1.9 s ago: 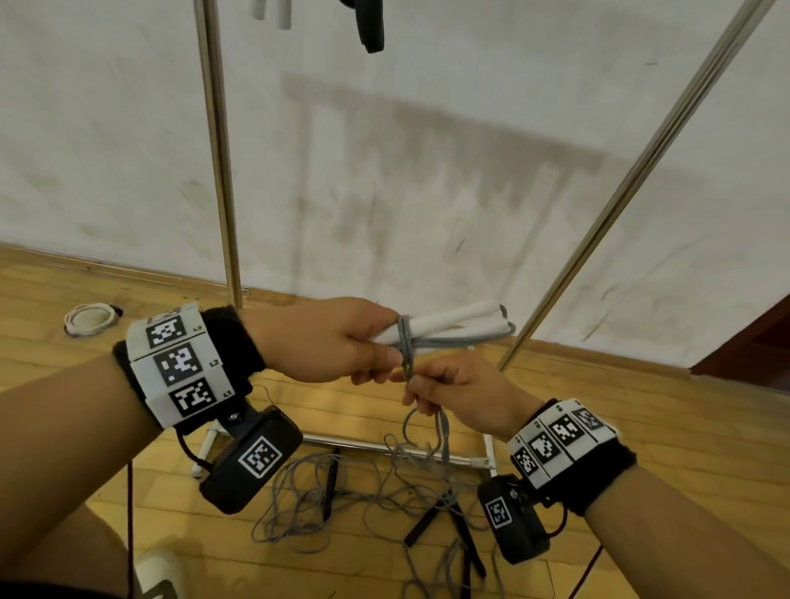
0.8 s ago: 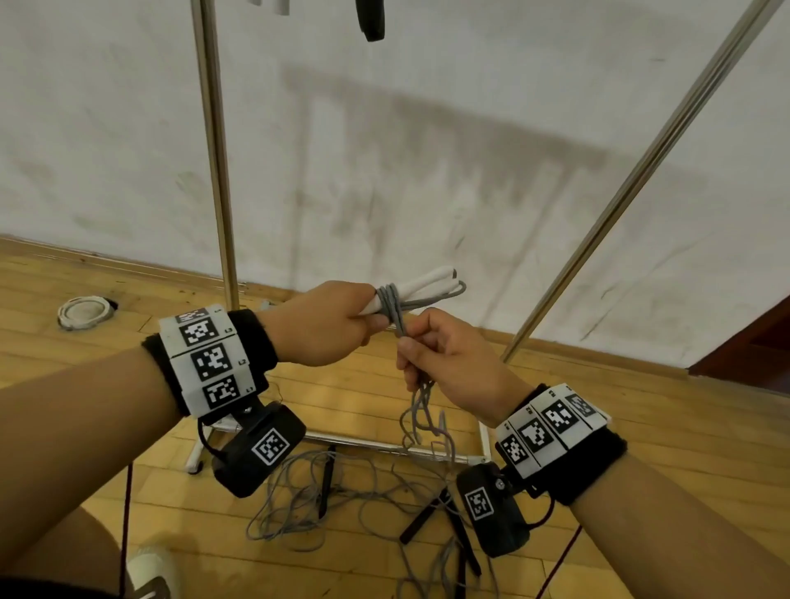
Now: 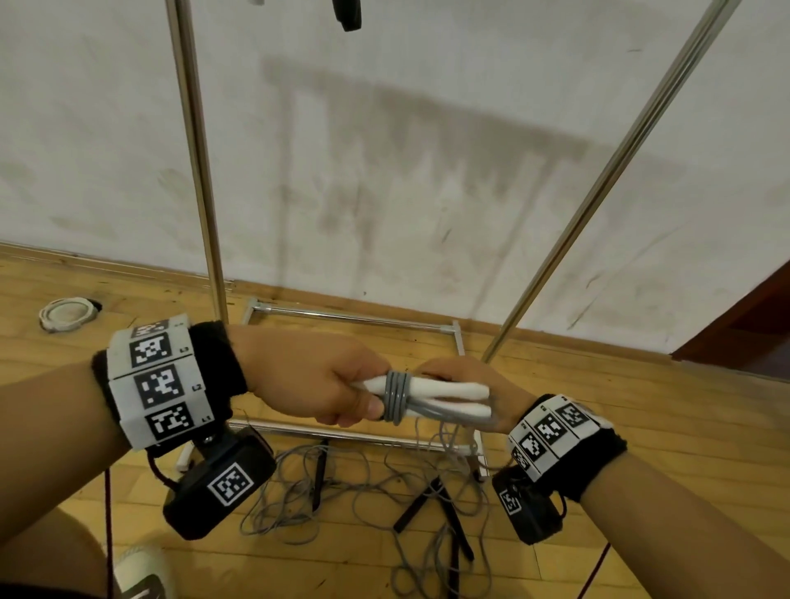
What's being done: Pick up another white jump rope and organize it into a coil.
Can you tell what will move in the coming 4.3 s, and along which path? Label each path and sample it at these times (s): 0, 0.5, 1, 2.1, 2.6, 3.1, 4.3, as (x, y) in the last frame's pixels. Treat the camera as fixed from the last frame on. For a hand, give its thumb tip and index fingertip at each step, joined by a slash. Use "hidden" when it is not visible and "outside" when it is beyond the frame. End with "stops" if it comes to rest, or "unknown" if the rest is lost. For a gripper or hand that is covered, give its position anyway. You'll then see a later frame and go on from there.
white-handled jump rope with grey cord: (405, 395) (370, 365) (383, 294) (384, 407) (377, 309) (387, 306) (361, 280)
left hand: (384, 405)/(366, 413) (355, 375)/(335, 383) (369, 310)/(356, 325) (362, 416)/(345, 418) (362, 324)/(345, 332) (366, 324)/(354, 339) (347, 293)/(342, 311)
right hand: (427, 391)/(410, 381) (406, 331)/(395, 356) (390, 330)/(380, 345) (415, 350)/(452, 358) (400, 346)/(407, 354) (403, 351)/(404, 365) (407, 368)/(392, 358)

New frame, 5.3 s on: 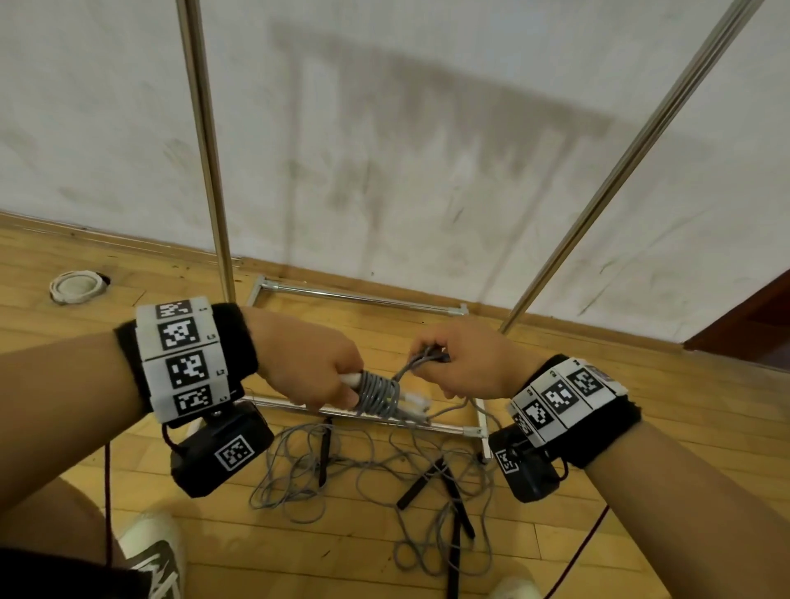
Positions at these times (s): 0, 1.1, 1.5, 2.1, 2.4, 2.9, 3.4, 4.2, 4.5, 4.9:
white-handled jump rope with grey cord: (380, 395) (372, 260) (365, 247) (346, 194) (404, 292) (386, 385) (373, 246) (399, 389) (380, 292) (400, 279)
left hand: (357, 399)/(335, 401) (356, 276)/(344, 289) (349, 263)/(338, 279) (330, 210)/(334, 233) (375, 305)/(364, 322) (364, 390)/(343, 398) (354, 262)/(349, 280) (372, 390)/(352, 397) (365, 305)/(351, 320) (378, 297)/(360, 313)
right hand: (411, 363)/(407, 368) (412, 292)/(409, 299) (408, 311)/(403, 318) (406, 335)/(389, 358) (425, 345)/(415, 353) (431, 300)/(438, 316) (416, 331)/(404, 317) (406, 312)/(432, 324) (411, 300)/(407, 307) (398, 331)/(393, 349)

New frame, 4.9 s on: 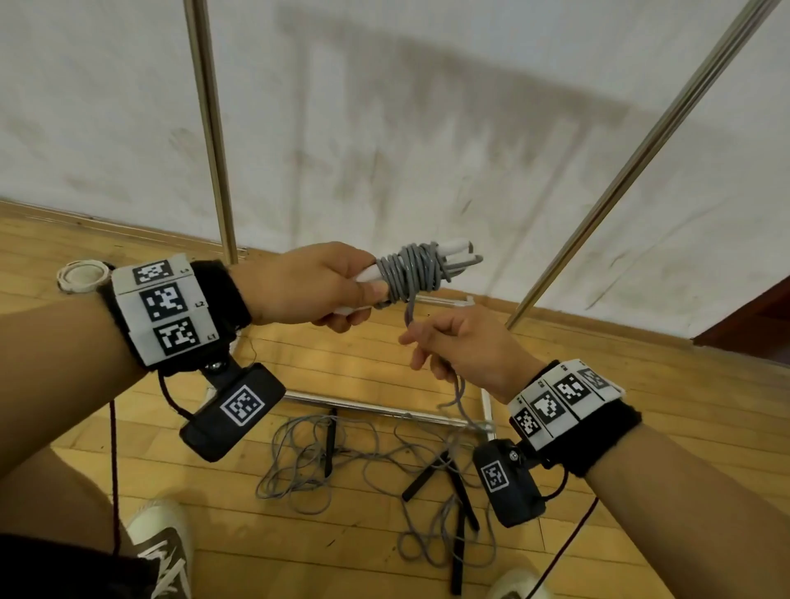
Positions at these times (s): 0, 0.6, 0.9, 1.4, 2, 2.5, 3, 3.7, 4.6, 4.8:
white-handled jump rope with grey cord: (411, 270) (414, 373) (394, 324) (407, 258) (420, 395) (393, 287) (411, 262) (389, 309) (388, 286) (392, 299)
left hand: (388, 288)/(370, 305) (385, 375)/(365, 383) (380, 333)/(364, 346) (384, 275)/(370, 294) (389, 399)/(362, 403) (382, 302)/(365, 318) (389, 276)/(383, 295) (407, 271)/(403, 305) (403, 268)/(387, 273) (415, 290)/(393, 284)
right hand: (408, 324)/(402, 342) (411, 323)/(439, 332) (412, 291)/(414, 324) (409, 320)/(384, 323) (401, 348)/(421, 359) (398, 303)/(396, 307) (414, 310)/(409, 325) (403, 321)/(408, 288) (432, 273)/(439, 273) (421, 280)/(432, 275)

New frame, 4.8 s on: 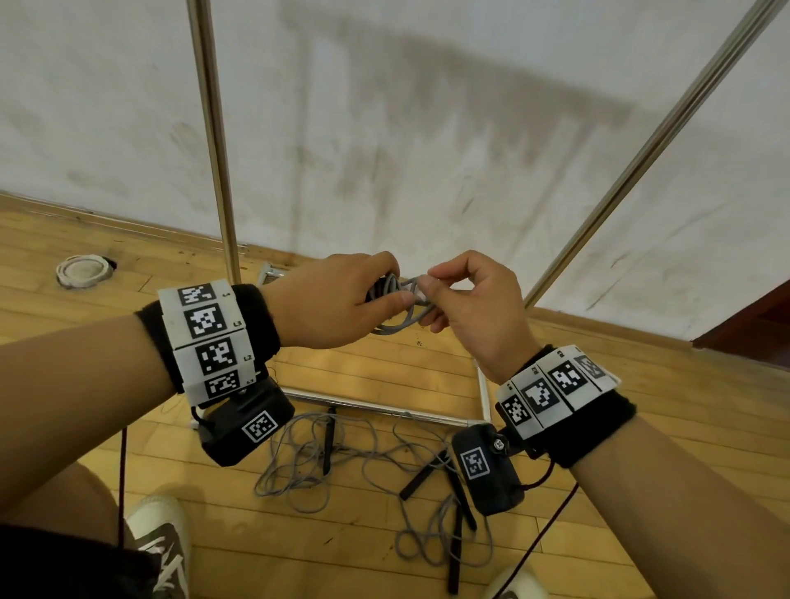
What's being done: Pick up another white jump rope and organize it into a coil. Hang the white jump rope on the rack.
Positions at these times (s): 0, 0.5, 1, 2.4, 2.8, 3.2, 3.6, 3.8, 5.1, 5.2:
white-handled jump rope with grey cord: (393, 298) (390, 289) (392, 303) (393, 300) (381, 321) (379, 333) (382, 287) (381, 294) outside outside
left hand: (416, 290)/(394, 283) (408, 283)/(387, 267) (412, 307)/(395, 277) (418, 310)/(379, 304) (408, 287)/(387, 302) (407, 286)/(408, 299) (396, 292)/(393, 296) (411, 266)/(409, 254) outside outside
right hand: (421, 279)/(433, 275) (427, 278)/(417, 267) (415, 298)/(416, 291) (420, 286)/(418, 288) (436, 255)/(432, 263) (430, 236)/(425, 245) (465, 194)/(457, 202) (481, 175)/(473, 181) outside outside

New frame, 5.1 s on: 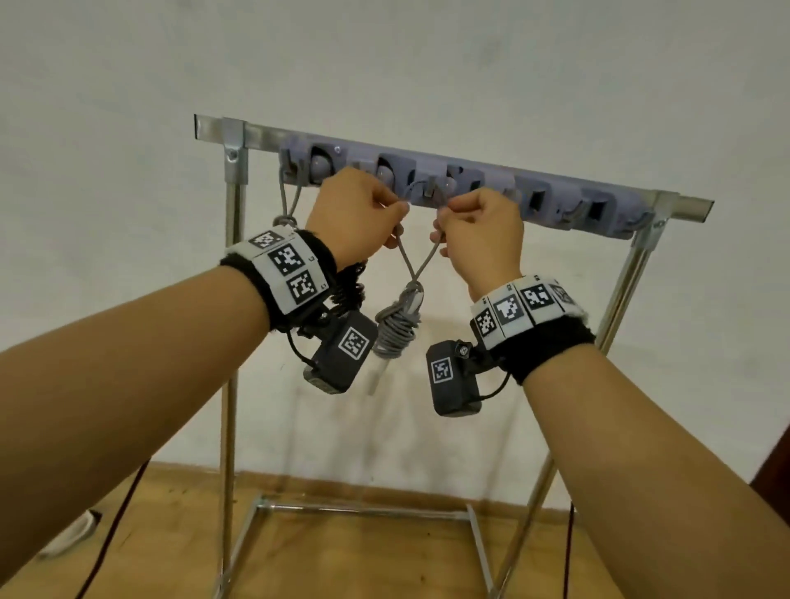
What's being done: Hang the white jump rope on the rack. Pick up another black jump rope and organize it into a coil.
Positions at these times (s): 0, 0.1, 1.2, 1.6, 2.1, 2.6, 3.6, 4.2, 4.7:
white-handled jump rope with grey cord: (397, 324) (404, 331) hidden hidden hidden hidden (396, 428) stops
black-handled jump rope with grey cord: outside outside outside outside outside outside (411, 579) (501, 497) (489, 538)
left hand: (402, 201)/(402, 219) (410, 217)/(408, 225) outside outside outside outside outside outside outside
right hand: (443, 211)/(445, 208) (439, 226)/(445, 218) outside outside outside outside outside (469, 524)/(469, 538) (469, 579)/(475, 557)

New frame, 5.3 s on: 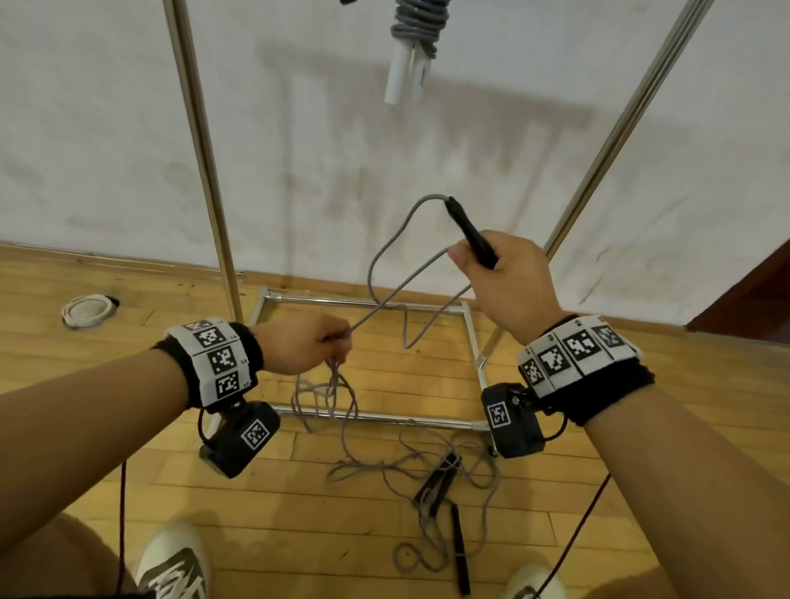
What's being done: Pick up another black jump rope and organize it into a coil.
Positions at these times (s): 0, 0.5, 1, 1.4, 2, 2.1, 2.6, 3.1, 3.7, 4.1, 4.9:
black-handled jump rope with grey cord: (470, 232) (483, 255) (425, 255) (528, 203) (401, 265) (437, 233) (497, 220) (399, 278) (469, 242) (397, 282) (474, 247)
left hand: (349, 338)/(342, 356) (340, 322)/(334, 345) (366, 333)/(348, 340) (297, 332)/(293, 349) (371, 283)/(353, 305) (354, 311)/(338, 329) (318, 340)/(318, 349) (367, 307)/(351, 318) (297, 293)/(289, 312) (374, 281)/(356, 303) (314, 293)/(317, 304)
right hand: (454, 243)/(461, 265) (479, 287)/(471, 266) (406, 279)/(405, 295) (507, 224)/(503, 240) (381, 284)/(380, 299) (411, 256)/(409, 271) (485, 252)/(477, 232) (382, 298)/(390, 314) (458, 258)/(465, 271) (380, 301)/(380, 318) (452, 278)/(448, 260)

